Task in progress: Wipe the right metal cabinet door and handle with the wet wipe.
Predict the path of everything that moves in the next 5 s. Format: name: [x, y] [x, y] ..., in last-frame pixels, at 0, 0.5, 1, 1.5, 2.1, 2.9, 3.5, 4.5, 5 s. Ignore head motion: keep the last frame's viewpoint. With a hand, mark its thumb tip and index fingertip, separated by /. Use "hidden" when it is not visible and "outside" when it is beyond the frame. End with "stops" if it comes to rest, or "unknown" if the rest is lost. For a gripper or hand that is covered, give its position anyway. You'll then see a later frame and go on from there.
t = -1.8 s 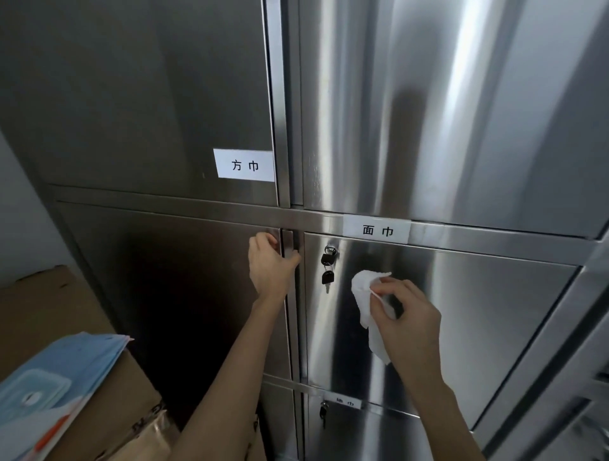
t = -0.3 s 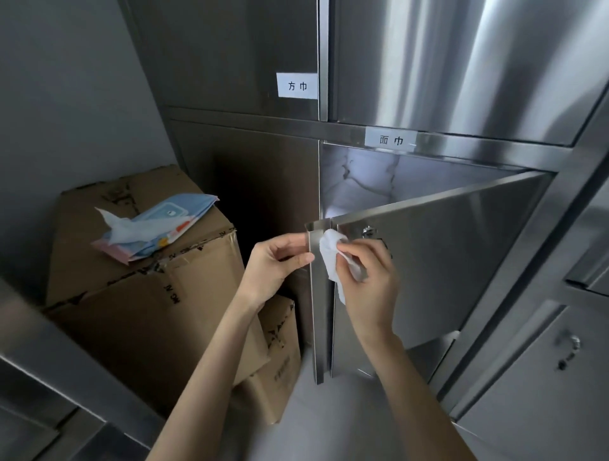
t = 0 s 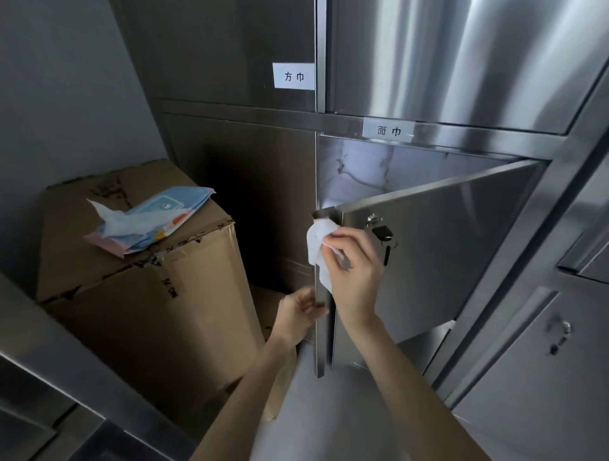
white wet wipe: [322, 245] [322, 230] [348, 278] [325, 276] [312, 231] [307, 249] [311, 197] [317, 215] [315, 232]
steel cabinet door with keys (面巾): [423, 261] [423, 264] [423, 268] [418, 261] [414, 247] [387, 241] [375, 237] [372, 238] [376, 249]
left hand: [321, 312]/[322, 300] [316, 321]/[323, 297] [344, 216]/[354, 224] [384, 201]/[384, 204] [359, 178]/[362, 210] [301, 145]/[335, 181] [306, 190]/[321, 190] [302, 189]/[307, 186] [302, 188]/[301, 183]
right hand: [330, 240]/[328, 241] [334, 230]/[331, 226] [357, 281]/[355, 273] [332, 274]/[331, 269] [321, 226]/[321, 221] [315, 242]/[313, 239] [321, 192]/[318, 191] [316, 228]/[313, 217] [317, 243]/[311, 233]

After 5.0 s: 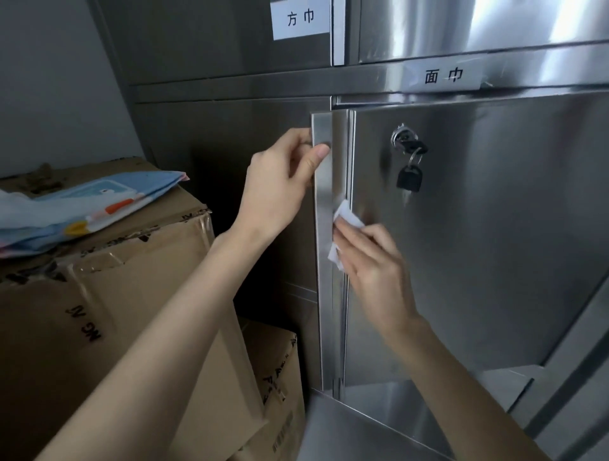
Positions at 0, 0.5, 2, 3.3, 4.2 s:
white wet wipe: [342, 226] [344, 309] [332, 276] [327, 353] [353, 423]
steel cabinet door with keys (面巾): [462, 242] [464, 295] [456, 338] [472, 321] [467, 346]
left hand: [323, 141]/[319, 140] [322, 224]/[316, 199] [333, 212]/[328, 222] [329, 317]/[323, 304] [334, 325]/[325, 316]
right hand: [346, 243]/[334, 228] [350, 316]/[340, 309] [337, 274]/[332, 266] [334, 355]/[330, 343] [363, 421]/[359, 414]

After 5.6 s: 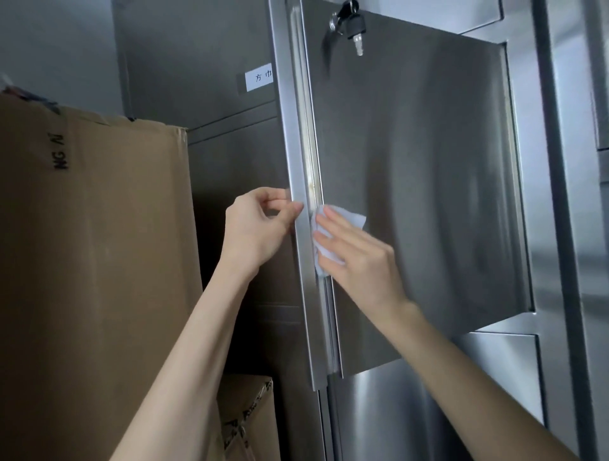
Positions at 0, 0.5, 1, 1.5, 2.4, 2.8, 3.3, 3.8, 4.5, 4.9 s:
white wet wipe: [334, 233] [337, 214] [324, 168] [322, 143] [312, 82] [303, 30] [326, 255] [350, 364] [360, 349] [357, 329]
steel cabinet door with keys (面巾): [419, 190] [418, 188] [418, 206] [425, 199] [422, 188] [423, 192] [417, 184] [407, 179] [409, 191] [411, 184]
left hand: [298, 202]/[291, 197] [305, 203]/[300, 191] [310, 287]/[309, 271] [313, 287]/[310, 271] [315, 285]/[313, 270] [314, 284]/[310, 267] [305, 285]/[302, 267] [294, 275]/[285, 270] [301, 287]/[299, 281] [309, 287]/[300, 286]
right hand: [326, 242]/[317, 226] [332, 216]/[329, 211] [320, 165]/[316, 160] [325, 135]/[316, 132] [310, 66]/[307, 63] [302, 16]/[301, 17] [326, 247]/[318, 237] [355, 365]/[349, 362] [365, 340]/[364, 347] [360, 317]/[357, 322]

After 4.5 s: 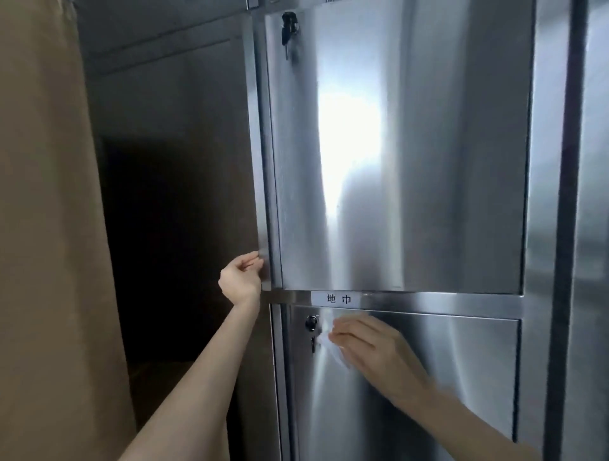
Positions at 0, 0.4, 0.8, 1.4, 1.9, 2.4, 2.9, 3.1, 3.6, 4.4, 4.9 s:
white wet wipe: [330, 340] [327, 314] [324, 351] [333, 374] [342, 401] [287, 458] outside outside outside outside outside
steel cabinet door with keys (面巾): [395, 152] [391, 151] [420, 271] stops
steel cabinet door with keys (地巾): [409, 404] [409, 404] [409, 404] [413, 408] [405, 418] outside outside outside outside outside outside
left hand: [260, 261]/[258, 254] [271, 261]/[260, 260] [278, 323]/[268, 316] [285, 344]/[270, 335] [280, 355]/[264, 350] [271, 428]/[250, 412] outside outside outside outside outside
right hand: [338, 330]/[335, 336] [332, 300]/[327, 305] [335, 339]/[334, 352] [353, 375]/[337, 372] [347, 393]/[341, 392] outside/[289, 441] outside outside outside outside outside

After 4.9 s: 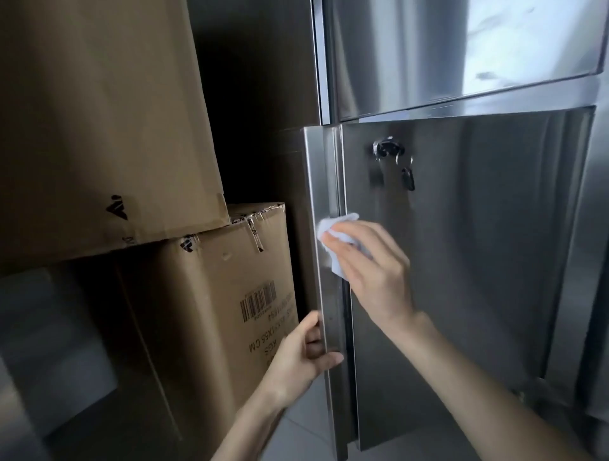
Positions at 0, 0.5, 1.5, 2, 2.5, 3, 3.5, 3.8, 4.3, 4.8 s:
white wet wipe: [333, 240] [334, 272] [325, 198] [329, 166] [337, 165] [337, 203] [329, 260] [333, 280] [334, 289] [335, 268]
steel cabinet door with keys (地巾): [457, 266] [455, 267] [453, 276] [451, 271] [452, 273] [450, 263] [446, 256] [445, 254] [442, 252] [441, 247]
left hand: [339, 358]/[340, 319] [341, 348]/[324, 323] [340, 346]/[324, 314] [339, 361]/[332, 331] [341, 363]/[334, 340] [339, 354]/[327, 332] [329, 358]/[323, 341] [330, 355]/[320, 338] [329, 353]/[319, 339] [327, 348]/[317, 337]
right hand: [344, 232]/[331, 225] [338, 267]/[329, 259] [331, 191]/[322, 191] [342, 160]/[329, 152] [342, 159]/[339, 161] [341, 197]/[339, 192] [324, 276]/[322, 274] [328, 284]/[336, 261] [338, 296]/[330, 286] [340, 276]/[335, 263]

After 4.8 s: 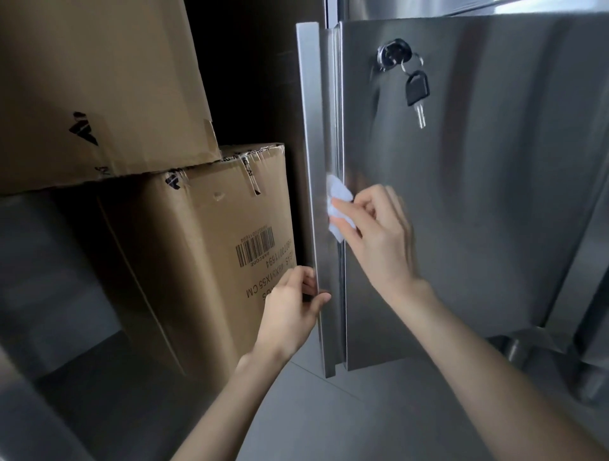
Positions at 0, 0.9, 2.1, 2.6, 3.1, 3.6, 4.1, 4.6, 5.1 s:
white wet wipe: [339, 207] [336, 202] [343, 238] [341, 294] [328, 281] [315, 274] [310, 299] [330, 374] [338, 277]
steel cabinet door with keys (地巾): [462, 185] [466, 190] [455, 184] [442, 204] [442, 197] [448, 199] [448, 202] [451, 198] [451, 197]
left hand: [327, 293]/[317, 281] [328, 294]/[318, 282] [332, 307]/[318, 315] [305, 197]/[318, 194] [326, 181]/[327, 177] [320, 177]/[324, 174] stops
right hand: [345, 216]/[339, 201] [346, 193]/[341, 205] [349, 233]/[348, 235] [342, 291]/[343, 294] [338, 278]/[337, 287] [323, 273]/[326, 284] [324, 300]/[325, 313] [362, 387]/[355, 389] [348, 274]/[344, 283]

